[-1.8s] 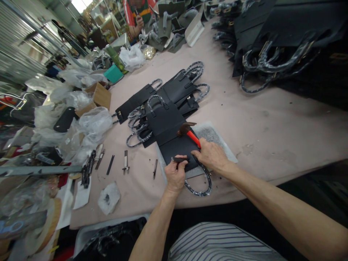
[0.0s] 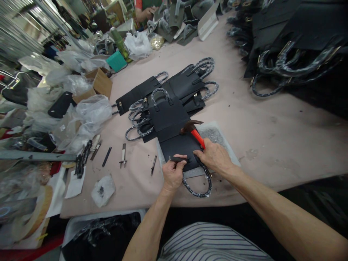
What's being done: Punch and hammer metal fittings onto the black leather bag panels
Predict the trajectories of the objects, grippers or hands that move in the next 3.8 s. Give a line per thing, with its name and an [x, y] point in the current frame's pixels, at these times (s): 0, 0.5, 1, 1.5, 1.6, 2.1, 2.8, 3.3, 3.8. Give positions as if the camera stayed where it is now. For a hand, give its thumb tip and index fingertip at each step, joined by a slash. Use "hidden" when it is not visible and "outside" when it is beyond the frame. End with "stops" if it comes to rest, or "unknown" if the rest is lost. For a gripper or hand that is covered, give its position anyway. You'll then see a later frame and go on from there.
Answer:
claw hammer with orange and black handle: [202, 143] [201, 142] [203, 143] [203, 144] [203, 144] [202, 143] [217, 148] [236, 173] [225, 181]
flat dark steel punch: [178, 159] [183, 160] [181, 160] [182, 158] [182, 158] [187, 158] [188, 161] [187, 169] [186, 167]
left hand: [184, 159]/[185, 158] [186, 162]/[186, 159] [186, 163]/[185, 160] [186, 162]/[186, 159] [186, 162]/[186, 159] [188, 162]/[190, 159] stops
right hand: [195, 150]/[203, 146] [196, 150]/[203, 146] [196, 151]/[203, 148] [197, 151]/[203, 148] [196, 151]/[203, 148] [196, 151]/[203, 148] [217, 154]/[225, 162] [232, 187]/[244, 190] [229, 193]/[240, 197]

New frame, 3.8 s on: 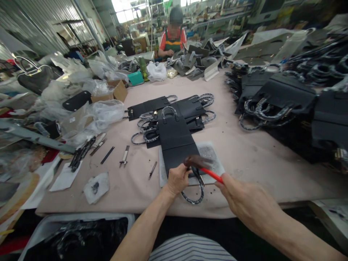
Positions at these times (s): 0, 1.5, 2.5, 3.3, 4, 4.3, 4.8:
claw hammer with orange and black handle: [219, 178] [200, 157] stops
flat dark steel punch: [188, 169] [179, 160] [139, 165] stops
thin round metal punch: [153, 170] [153, 170] [153, 170] [152, 165] [178, 165] stops
left hand: [187, 171]/[190, 169] [182, 159]/[181, 159] [129, 163]/[129, 161] [153, 165]/[152, 168] [179, 164]/[181, 165] stops
right hand: [221, 185]/[228, 192] [196, 162]/[200, 161] [195, 162]/[201, 165] [195, 162]/[200, 164] stops

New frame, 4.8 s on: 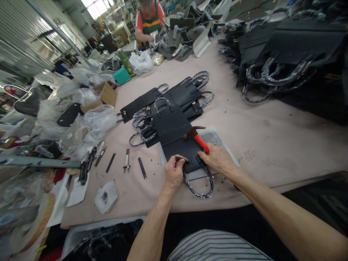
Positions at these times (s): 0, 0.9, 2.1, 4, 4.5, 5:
claw hammer with orange and black handle: [206, 147] [220, 142] [236, 146] [245, 153] stops
thin round metal punch: [181, 159] [188, 160] [188, 161] hidden hidden [155, 163]
black leather bag panel with wrapped handles: [175, 138] [175, 138] [175, 138] [227, 67] hidden hidden
left hand: [182, 159]/[184, 160] [189, 162]/[192, 162] [188, 162]/[191, 162] unknown
right hand: [200, 151]/[206, 151] [215, 150]/[222, 158] [235, 149]/[241, 160] [307, 41]/[309, 49] unknown

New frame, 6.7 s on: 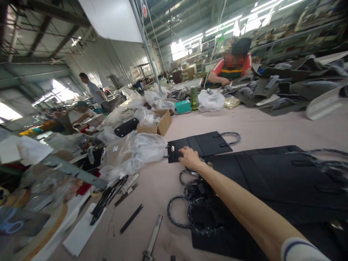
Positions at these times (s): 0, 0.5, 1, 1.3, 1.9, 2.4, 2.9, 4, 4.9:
silver two-pronged punch: [154, 238] [154, 238] [154, 238] [154, 238] [154, 238] [154, 238] [154, 238] [152, 235] outside
black leather bag panel with gold clasp: [200, 146] [212, 143] [258, 161] outside outside outside outside stops
right hand: [180, 158]/[178, 152] [174, 156]/[173, 157] [288, 202]/[269, 199] unknown

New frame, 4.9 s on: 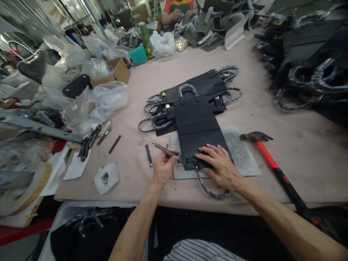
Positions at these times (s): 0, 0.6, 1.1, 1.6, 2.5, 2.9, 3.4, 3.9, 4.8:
claw hammer with orange and black handle: [272, 162] [272, 162] [272, 162] [272, 162] [272, 162] [272, 162] [280, 160] [259, 160] [272, 149]
silver two-pronged punch: [167, 152] [174, 159] [176, 160] [174, 165] [185, 155] [188, 155] [191, 155] stops
left hand: [178, 156]/[175, 152] [184, 161]/[181, 158] [185, 160]/[184, 158] [183, 164]/[184, 161] [190, 159]/[193, 157] [190, 161]/[194, 158] stops
right hand: [205, 167]/[195, 156] [204, 168]/[196, 157] [203, 168]/[196, 157] [203, 168]/[196, 157] [203, 169]/[196, 156] [271, 156]/[271, 148] [268, 163]/[273, 167] [259, 178]/[268, 185] [273, 153]/[276, 165]

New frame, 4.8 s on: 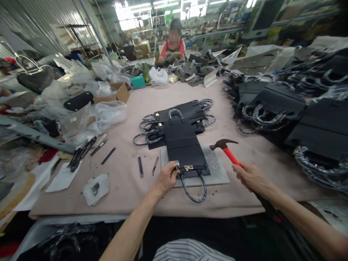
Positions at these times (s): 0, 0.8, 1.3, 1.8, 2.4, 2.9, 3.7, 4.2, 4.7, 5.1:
claw hammer with orange and black handle: [234, 161] [240, 170] [240, 170] [240, 170] [240, 170] [240, 170] [240, 170] [240, 170] [240, 170] [247, 160]
silver two-pronged punch: [177, 166] [170, 165] [162, 159] [192, 157] [196, 163] [197, 163] [197, 164] [202, 162] [203, 162] [206, 161]
left hand: [177, 170]/[180, 168] [176, 167]/[177, 166] [168, 160]/[168, 160] [200, 160]/[200, 158] [203, 165]/[204, 163] [203, 165]/[204, 162] [205, 165]/[205, 164] [207, 165]/[209, 164] stops
right hand: [233, 164]/[237, 173] [199, 168]/[196, 160] [198, 168]/[196, 160] [211, 170]/[208, 163] [212, 170]/[209, 164] [213, 171]/[209, 163] [212, 171]/[209, 163] [214, 171]/[210, 164] [241, 179]/[244, 177] [247, 161]/[245, 168]

